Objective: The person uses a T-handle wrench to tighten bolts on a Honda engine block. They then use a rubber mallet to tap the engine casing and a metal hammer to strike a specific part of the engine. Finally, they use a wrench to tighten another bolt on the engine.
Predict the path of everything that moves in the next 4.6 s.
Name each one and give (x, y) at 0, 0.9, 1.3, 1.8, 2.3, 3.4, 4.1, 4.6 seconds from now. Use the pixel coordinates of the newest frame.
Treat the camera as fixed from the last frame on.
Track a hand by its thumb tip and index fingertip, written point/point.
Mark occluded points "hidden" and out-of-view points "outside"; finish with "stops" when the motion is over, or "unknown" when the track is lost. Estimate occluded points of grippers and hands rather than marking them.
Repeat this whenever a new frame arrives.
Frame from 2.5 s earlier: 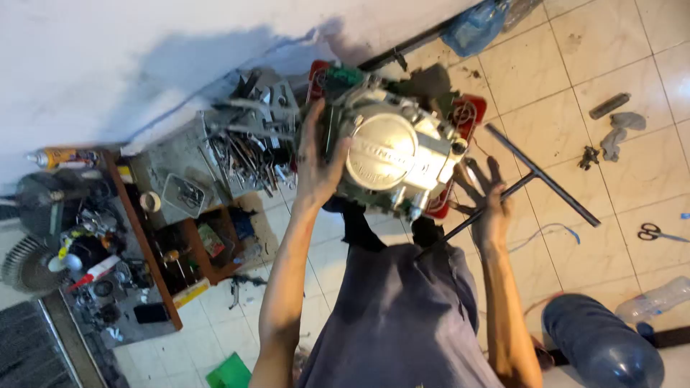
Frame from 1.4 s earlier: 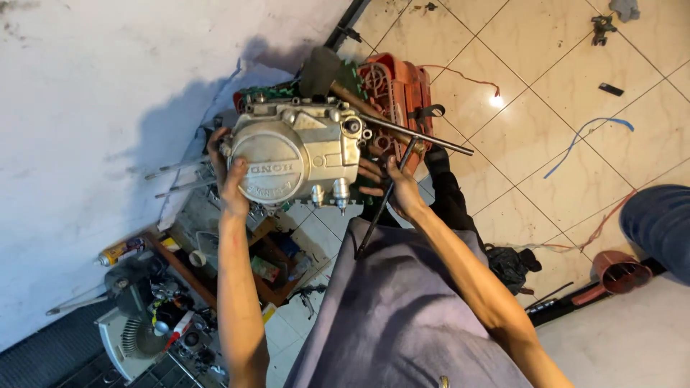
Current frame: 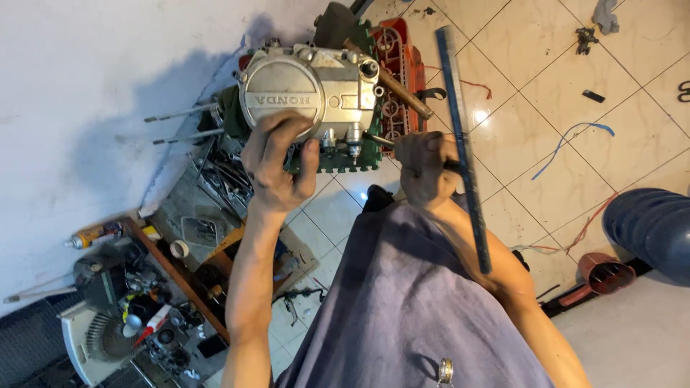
black T-handle wrench: (451, 165) (469, 170) (455, 148) (411, 151) (417, 139) (473, 138) (471, 149) (462, 130)
left hand: (306, 136)/(301, 123) (467, 186)/(445, 111) (406, 193)/(421, 155) (354, 160)/(382, 129) (367, 147)/(383, 129) (410, 152)/(421, 134) (419, 156)/(422, 141) (409, 149)/(423, 131)
right hand: (440, 145)/(426, 170) (412, 143)/(403, 148) (417, 162)/(413, 145) (412, 171)/(397, 147) (396, 148)/(415, 135) (459, 120)/(516, 112) (545, 156)/(501, 124) (445, 164)/(488, 109)

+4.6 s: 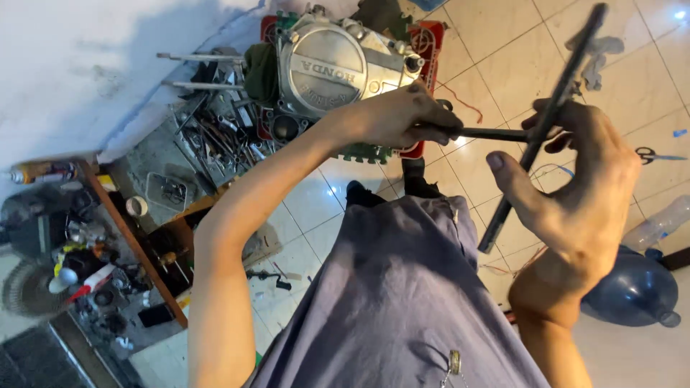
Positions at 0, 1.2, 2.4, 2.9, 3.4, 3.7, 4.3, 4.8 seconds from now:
black T-handle wrench: (507, 135) (506, 153) (522, 146) (497, 158) (516, 155) (518, 147) (522, 132) (514, 150)
left hand: (440, 145)/(458, 131) (497, 169)/(505, 145) (485, 167)/(502, 142) (471, 174)/(486, 150) (480, 175)/(489, 157) (480, 164)/(495, 136) (483, 153)/(489, 123) (481, 167)/(480, 145)
right hand: (499, 158)/(547, 116) (556, 169)/(523, 146) (533, 192)/(577, 106) (542, 176)/(514, 146) (543, 178)/(539, 127) (529, 198)/(528, 197) (592, 161)/(579, 146) (554, 161)/(531, 137)

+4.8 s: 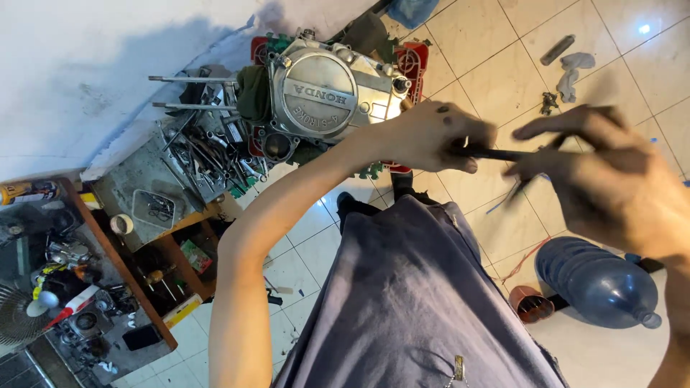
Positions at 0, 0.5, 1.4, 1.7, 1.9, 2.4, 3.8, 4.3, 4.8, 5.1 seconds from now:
black T-handle wrench: (507, 156) (507, 154) (512, 142) (513, 136) (508, 157) (512, 151) (525, 70) (37, 169) (189, 230) (189, 285)
left hand: (475, 173)/(473, 152) (460, 163)/(475, 146) (464, 161)/(482, 143) (474, 160)/(478, 142) (451, 160)/(477, 154) (479, 164)/(490, 135) (504, 105)/(508, 87) (63, 173)/(113, 180) (207, 231)/(214, 230) (196, 285)/(203, 287)
right hand: (547, 166)/(525, 144) (523, 218)/(535, 230) (391, 160)/(387, 151) (390, 161)/(388, 150) (388, 161)/(385, 151) (386, 158)/(386, 140) (406, 163)/(422, 142) (354, 181)/(353, 163) (207, 218)/(207, 213) (249, 194)/(251, 191)

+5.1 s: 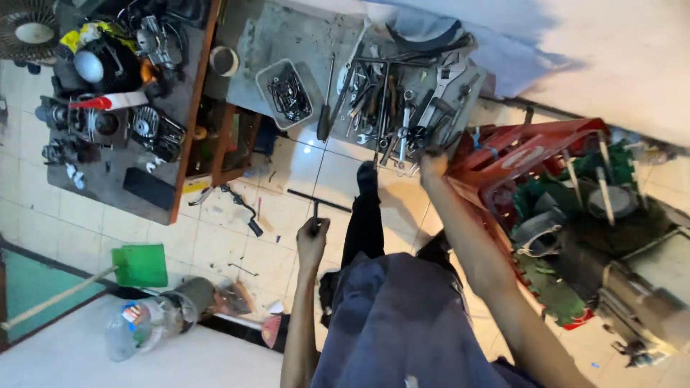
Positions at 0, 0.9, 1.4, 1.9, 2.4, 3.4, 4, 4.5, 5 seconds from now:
black T-handle wrench: (316, 211) (467, 129) (498, 162) (512, 242) outside outside (678, 330) (643, 323) (643, 323)
left hand: (328, 221)/(328, 225) (467, 145)/(457, 146) (500, 169)/(498, 166) (503, 200)/(504, 195) outside outside outside outside (676, 375)/(668, 370)
right hand: (416, 168)/(418, 166) (467, 226)/(462, 218) (575, 320)/(566, 308) (543, 302)/(538, 285) (647, 387)/(655, 370) outside (671, 327)/(672, 317) (621, 297)/(630, 285) (644, 315)/(643, 305)

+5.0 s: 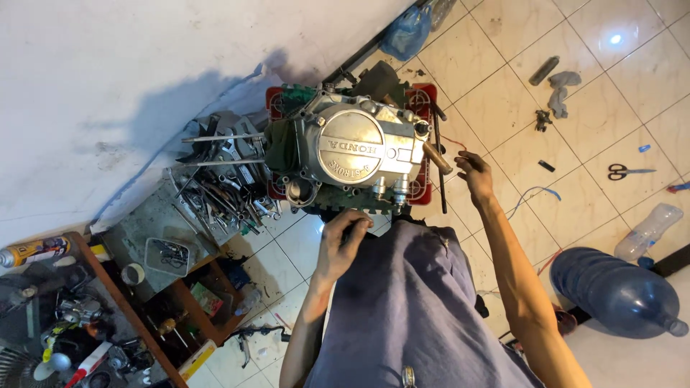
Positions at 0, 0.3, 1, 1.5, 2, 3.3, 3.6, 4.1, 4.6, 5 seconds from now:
black T-handle wrench: (441, 172) (439, 174) (494, 50) (495, 43) (492, 54) (435, 79) (433, 89) stops
left hand: (365, 223)/(367, 223) (365, 219)/(369, 219) (362, 218)/(364, 217) (339, 213)/(342, 211) (347, 209)/(349, 207) (366, 221)/(366, 219) (347, 213)/(349, 211) (329, 166)/(294, 133) (315, 140)/(301, 110) (319, 141)/(315, 119)
right hand: (460, 159)/(458, 151) (435, 137)/(433, 127) (479, 55)/(484, 50) (482, 45)/(484, 44) (472, 60)/(477, 53) (424, 93)/(441, 67) (444, 135)/(440, 136) (414, 167)/(420, 148) (418, 133)/(407, 126) (415, 134)/(409, 125)

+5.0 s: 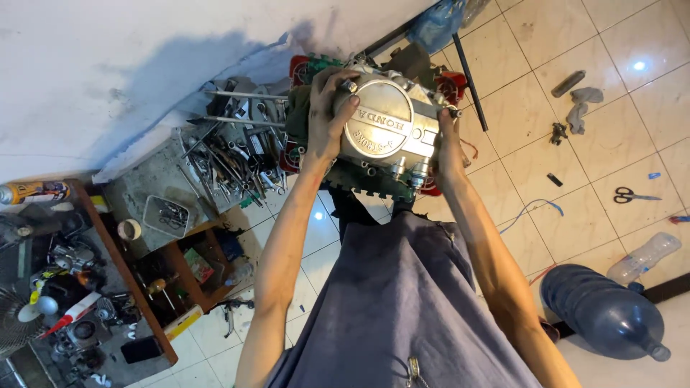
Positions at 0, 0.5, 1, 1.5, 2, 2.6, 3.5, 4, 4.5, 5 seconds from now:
Honda engine block: (383, 124) (374, 124) (377, 132) (387, 116) (401, 103) (405, 100) (396, 107) (382, 115) (387, 106) (398, 93)
rubber mallet with wooden handle: (413, 65) (407, 60) (431, 82) (528, 137) (481, 175) (504, 176) (532, 201) (527, 171) (487, 93) (465, 2)
left hand: (356, 100)/(354, 78) (344, 102)/(342, 75) (347, 111)/(342, 84) (350, 100)/(346, 71) (355, 76)/(341, 60) (363, 73)/(347, 63) (360, 83)/(346, 74) (331, 83)/(320, 81) (399, 144)/(340, 111) (400, 133)/(355, 116)
right hand: (446, 115)/(439, 108) (439, 149)/(444, 128) (451, 130)/(456, 109) (504, 159)/(498, 169) (458, 195)/(457, 187) (478, 187)/(480, 191) (495, 204)/(500, 210) (503, 195)/(508, 191) (500, 128)/(506, 116) (486, 11)/(486, 12)

